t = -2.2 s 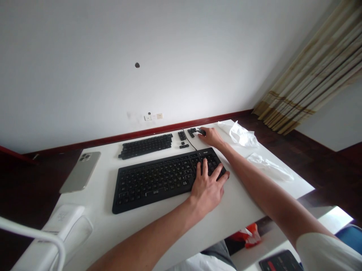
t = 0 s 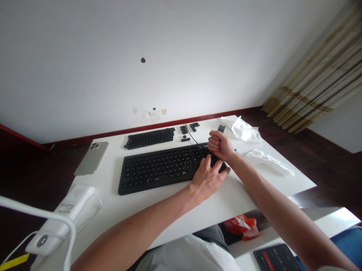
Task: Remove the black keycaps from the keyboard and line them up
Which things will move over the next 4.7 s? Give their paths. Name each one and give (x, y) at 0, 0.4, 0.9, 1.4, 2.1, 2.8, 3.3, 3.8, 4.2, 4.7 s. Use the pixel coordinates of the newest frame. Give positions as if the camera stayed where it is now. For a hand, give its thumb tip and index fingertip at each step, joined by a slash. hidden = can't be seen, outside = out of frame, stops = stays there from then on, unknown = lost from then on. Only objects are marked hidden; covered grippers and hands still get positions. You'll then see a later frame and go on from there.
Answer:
dark metal-tipped prying tool: (221, 130) (214, 138) (225, 129) (227, 127) (220, 141) (214, 132) (204, 128) (203, 127) (202, 127) (204, 125)
black keycap: hidden hidden hidden hidden (211, 149) (206, 136) (199, 129) (197, 128) (196, 129) (194, 130)
left hand: (222, 174)/(229, 169) (224, 180)/(229, 173) (224, 180)/(229, 172) (223, 181)/(229, 171) (231, 194)/(230, 195) (234, 200)/(234, 199) (233, 198)/(235, 197) (226, 178)/(225, 176) (220, 173)/(222, 161) (220, 174)/(222, 162)
right hand: (210, 131)/(219, 140) (205, 141)/(216, 148) (219, 133)/(225, 141) (216, 128)/(226, 137) (211, 148)/(215, 148) (207, 138)/(208, 136) (199, 130)/(199, 128) (199, 130)/(199, 129) (198, 129)/(198, 128) (200, 125)/(202, 128)

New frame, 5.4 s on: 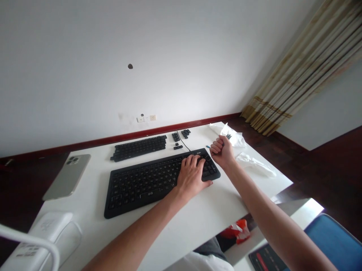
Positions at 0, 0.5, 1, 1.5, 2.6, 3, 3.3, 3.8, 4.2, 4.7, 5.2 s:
dark metal-tipped prying tool: (228, 137) (225, 137) (220, 137) (214, 147) (223, 146) (216, 158) (213, 157) (207, 132) (197, 132) stops
black keycap: hidden hidden hidden hidden hidden (209, 165) (207, 163) (200, 139) (191, 135) stops
left hand: (211, 182)/(206, 162) (212, 181)/(207, 164) (212, 180)/(210, 163) (212, 181)/(211, 164) (212, 181)/(215, 166) stops
right hand: (217, 135)/(224, 145) (214, 137)/(221, 146) (210, 138)/(218, 147) (205, 152)/(216, 158) (212, 154)/(215, 153) (209, 165)/(210, 163) (208, 166)/(211, 164) (200, 141)/(201, 138) (193, 136)/(193, 134) (192, 134)/(192, 134) (190, 135)/(191, 134)

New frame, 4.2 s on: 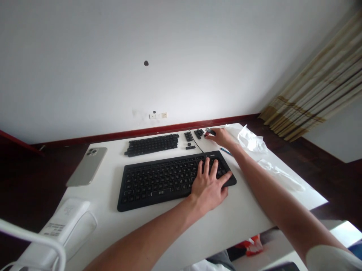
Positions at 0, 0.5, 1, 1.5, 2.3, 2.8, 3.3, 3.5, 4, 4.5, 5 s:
dark metal-tipped prying tool: (211, 132) (210, 133) (210, 133) (206, 134) (210, 125) (206, 125) (209, 127) (208, 128) (207, 128) (207, 128) (204, 129)
right hand: (207, 137)/(206, 135) (206, 135)/(205, 134) (204, 136)/(205, 135) (200, 138)/(203, 138) (206, 131)/(208, 132) (203, 130)/(206, 133) (208, 134)/(207, 133) (207, 137)/(209, 134) (204, 138)/(210, 135) stops

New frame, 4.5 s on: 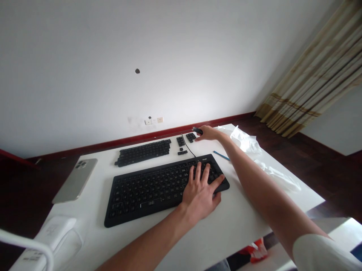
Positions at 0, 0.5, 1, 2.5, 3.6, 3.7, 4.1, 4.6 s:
dark metal-tipped prying tool: (198, 131) (196, 133) (196, 133) (228, 145) (220, 150) (218, 150) (200, 156) (207, 159)
right hand: (196, 141)/(201, 137) (195, 142)/(199, 139) (194, 142)/(199, 139) (216, 145)/(226, 155) (213, 155)/(223, 162) (210, 155)/(221, 163) (189, 163)/(206, 173) (194, 160)/(207, 169)

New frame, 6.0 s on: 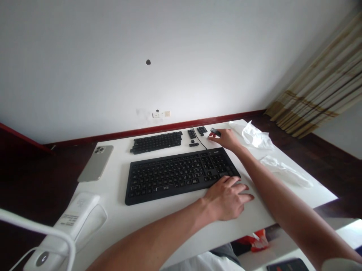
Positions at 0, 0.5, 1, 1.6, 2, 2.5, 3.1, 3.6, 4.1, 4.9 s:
dark metal-tipped prying tool: (216, 132) (214, 133) (212, 133) (210, 135) (210, 134) (213, 133) (214, 133) (209, 135) stops

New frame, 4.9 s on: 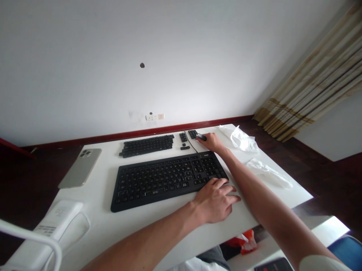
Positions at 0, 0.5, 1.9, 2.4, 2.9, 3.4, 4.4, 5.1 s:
dark metal-tipped prying tool: (201, 137) (205, 136) (239, 130) (245, 147) (229, 147) (230, 150) (225, 165) (209, 136)
black keycap: hidden hidden hidden hidden hidden hidden (217, 169) (203, 141)
left hand: (235, 204)/(238, 200) (235, 204)/(239, 200) (233, 201)/(236, 192) (220, 187)/(230, 189) (228, 193)/(231, 192) (228, 195)/(234, 189) (233, 201)/(236, 197) (232, 202)/(239, 200)
right hand: (197, 139)/(202, 142) (200, 137)/(204, 141) (225, 127)/(232, 139) (230, 141)/(237, 153) (217, 148)/(226, 158) (222, 154)/(229, 161) (218, 172)/(217, 170) (204, 139)/(207, 142)

